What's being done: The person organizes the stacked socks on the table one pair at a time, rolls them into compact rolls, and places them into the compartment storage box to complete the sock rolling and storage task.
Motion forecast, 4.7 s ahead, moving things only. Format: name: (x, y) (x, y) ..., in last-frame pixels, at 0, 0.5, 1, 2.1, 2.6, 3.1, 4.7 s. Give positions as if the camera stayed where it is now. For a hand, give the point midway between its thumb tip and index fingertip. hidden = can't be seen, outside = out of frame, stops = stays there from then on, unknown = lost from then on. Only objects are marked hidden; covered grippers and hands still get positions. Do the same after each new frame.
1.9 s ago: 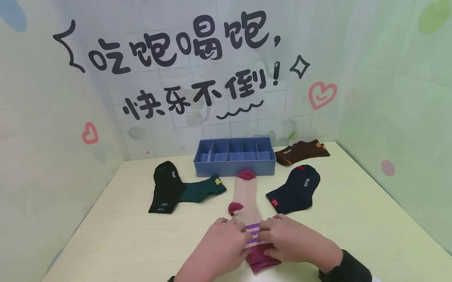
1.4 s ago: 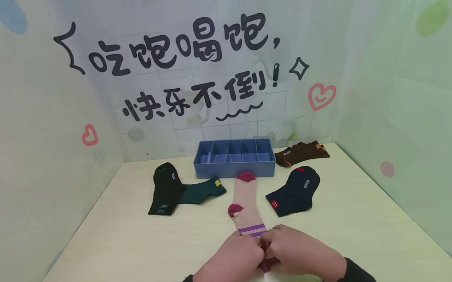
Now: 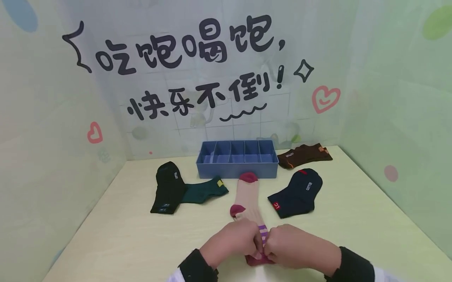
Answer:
right hand: (265, 255) (261, 264) (262, 253) (260, 253) (250, 256) (261, 251) (256, 247)

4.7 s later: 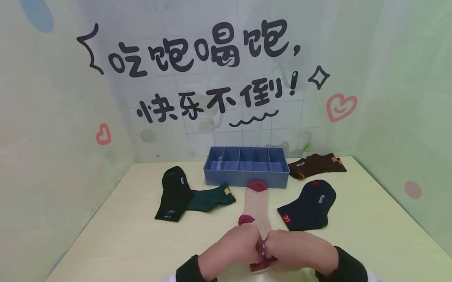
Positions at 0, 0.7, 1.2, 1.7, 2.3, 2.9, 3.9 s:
left hand: (256, 256) (255, 257) (255, 256) (256, 253) (250, 248) (250, 242) (247, 241)
right hand: (265, 263) (262, 258) (260, 259) (258, 254) (261, 249) (257, 249) (258, 243)

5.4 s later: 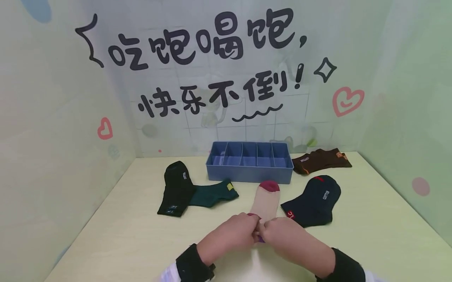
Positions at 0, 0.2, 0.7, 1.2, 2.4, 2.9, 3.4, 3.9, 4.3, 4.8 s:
pink socks with purple stripes: (265, 208) (265, 208) (265, 206) (265, 206) (258, 209) (256, 213) (258, 214) (254, 213) stops
left hand: (255, 231) (253, 232) (254, 231) (253, 227) (250, 224) (249, 236) (244, 236) (248, 238) (247, 235) (245, 235)

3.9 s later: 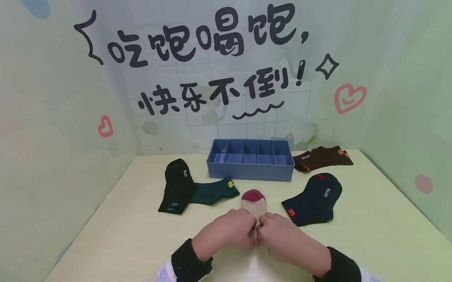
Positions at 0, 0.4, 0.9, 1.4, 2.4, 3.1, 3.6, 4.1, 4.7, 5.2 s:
pink socks with purple stripes: (254, 211) (254, 211) (255, 213) (257, 214) (258, 225) (262, 227) (257, 221) (257, 220) (259, 227) (259, 235)
left hand: (249, 236) (248, 233) (246, 233) (250, 233) (248, 243) (249, 238) (253, 238) (248, 227) (255, 227) (252, 233)
right hand: (261, 236) (256, 230) (255, 235) (256, 237) (258, 243) (256, 251) (262, 239) (258, 230) (261, 235) (261, 231)

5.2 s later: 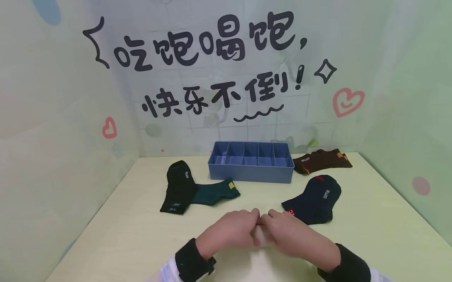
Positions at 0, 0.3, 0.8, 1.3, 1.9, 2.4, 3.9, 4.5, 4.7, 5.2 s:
pink socks with purple stripes: (260, 233) (257, 238) (253, 241) (255, 240) (273, 167) (276, 149) (277, 159) stops
dark green socks with yellow marks: (215, 192) (215, 192) (215, 192) (215, 192) (224, 189) (220, 189) (227, 206) (232, 225) (235, 226) (246, 209)
black socks with pale lettering: (180, 187) (180, 187) (180, 187) (180, 187) (180, 187) (180, 187) (189, 183) (195, 182) (194, 181) (188, 194)
left hand: (253, 233) (252, 232) (250, 234) (250, 232) (224, 188) (222, 196) (217, 197) (209, 197) (206, 197) (222, 204)
right hand: (262, 230) (258, 235) (255, 243) (257, 241) (274, 168) (274, 150) (239, 204) (255, 238) (262, 240) (257, 235)

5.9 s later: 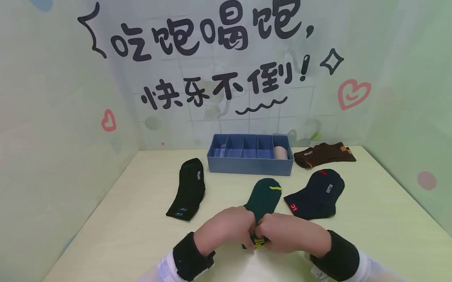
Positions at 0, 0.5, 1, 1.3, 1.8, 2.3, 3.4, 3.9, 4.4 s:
left hand: (247, 242) (243, 231) (244, 226) stops
right hand: (260, 241) (260, 231) (260, 233) (260, 236) (261, 229) (260, 222) (261, 230) (264, 230) (263, 225)

